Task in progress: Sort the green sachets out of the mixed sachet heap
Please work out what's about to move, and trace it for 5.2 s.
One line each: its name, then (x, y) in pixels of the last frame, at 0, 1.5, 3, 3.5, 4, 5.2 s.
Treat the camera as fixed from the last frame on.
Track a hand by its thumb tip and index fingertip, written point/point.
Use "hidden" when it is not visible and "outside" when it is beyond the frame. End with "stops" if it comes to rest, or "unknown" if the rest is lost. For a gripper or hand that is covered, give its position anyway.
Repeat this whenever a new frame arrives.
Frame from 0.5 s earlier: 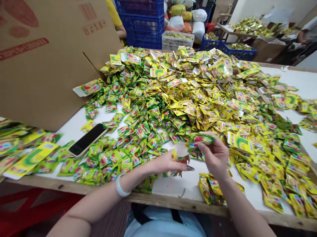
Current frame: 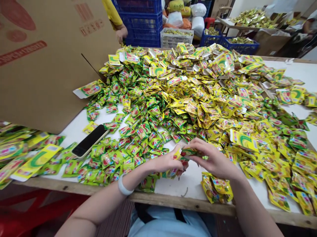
small yellow candy carton: (89, 90) (89, 90) (89, 90) (92, 87) (170, 132) (180, 154)
bunch of yellow and green sachets: hidden hidden (197, 136) (195, 135) (189, 145) (191, 152)
left hand: (185, 170)/(185, 158) (188, 161)/(185, 148) (130, 100)/(129, 95) (94, 93)/(88, 91) (171, 136)/(160, 107) (188, 163)/(188, 157)
right hand: (190, 157)/(185, 153) (219, 141)/(219, 143) (194, 137)/(196, 134) (194, 138)/(194, 134) (188, 147)/(188, 148) (191, 157)/(186, 153)

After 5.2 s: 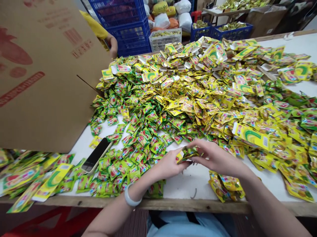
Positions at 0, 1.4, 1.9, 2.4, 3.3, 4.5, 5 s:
small yellow candy carton: (180, 157) (258, 105) hidden hidden hidden hidden hidden
bunch of yellow and green sachets: hidden hidden hidden (207, 133) (187, 147) (204, 126) (219, 118)
left hand: (190, 164)/(191, 157) (182, 148)/(182, 137) (177, 143)/(178, 136) (195, 147)/(195, 141) (187, 160)/(179, 148) unknown
right hand: (192, 158)/(187, 155) (252, 117)/(257, 112) (222, 129)/(219, 120) (212, 132)/(215, 133) (189, 156)/(184, 141) (204, 126)/(204, 120) (215, 119)/(216, 115)

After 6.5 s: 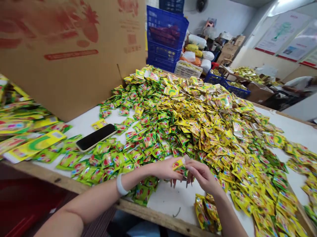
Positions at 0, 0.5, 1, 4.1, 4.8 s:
small yellow candy carton: (180, 165) (241, 149) hidden hidden hidden
left hand: (182, 182)/(185, 170) (182, 153)/(183, 143) (196, 189)/(201, 186) (147, 107)/(142, 102) (145, 110)/(141, 105)
right hand: (187, 170)/(183, 173) (225, 154)/(230, 151) (193, 167)/(198, 159) (176, 152)/(178, 151) (188, 100)/(188, 99)

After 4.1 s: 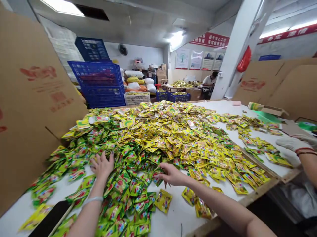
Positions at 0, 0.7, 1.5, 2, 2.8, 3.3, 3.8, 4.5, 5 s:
small yellow candy carton: hidden hidden hidden (138, 125) (152, 151) (160, 181) (159, 189) (183, 185) (187, 190)
bunch of yellow and green sachets: hidden hidden hidden hidden (165, 159) (166, 158) (166, 174) hidden hidden
left hand: (112, 153)/(104, 151) (112, 157)/(104, 154) (132, 130)/(129, 121) (133, 131)/(136, 127) (148, 148)/(152, 146) (168, 185)/(166, 187) (171, 193)/(165, 204) (178, 202)/(170, 171) (164, 180)/(163, 170)
right hand: (156, 177)/(159, 175) (148, 127)/(148, 126) (143, 137)/(143, 134) unknown

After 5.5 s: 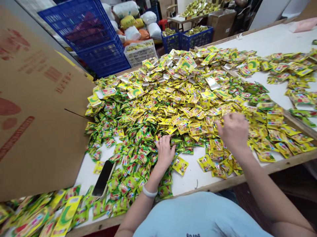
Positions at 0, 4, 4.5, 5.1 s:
left hand: (174, 144)/(173, 135) (160, 124)/(152, 112) (164, 126)/(158, 117) (164, 127)/(160, 120)
right hand: (219, 125)/(224, 121) (237, 100)/(241, 95) (187, 107)/(190, 96) (181, 84)/(189, 69)

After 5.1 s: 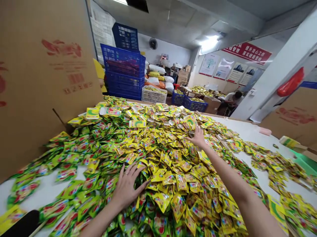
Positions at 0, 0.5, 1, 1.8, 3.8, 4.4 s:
small yellow candy carton: hidden hidden hidden (82, 190) (60, 183) (60, 183)
left hand: (146, 182)/(145, 168) (147, 187)/(146, 172) (148, 187)/(146, 172) (145, 186)/(145, 171) (135, 183)/(134, 172) (139, 179)/(139, 168)
right hand: (184, 137)/(193, 127) (183, 128)/(191, 117) (185, 130)/(192, 118) (191, 135)/(194, 125) (204, 142)/(211, 136) (205, 138)/(208, 133)

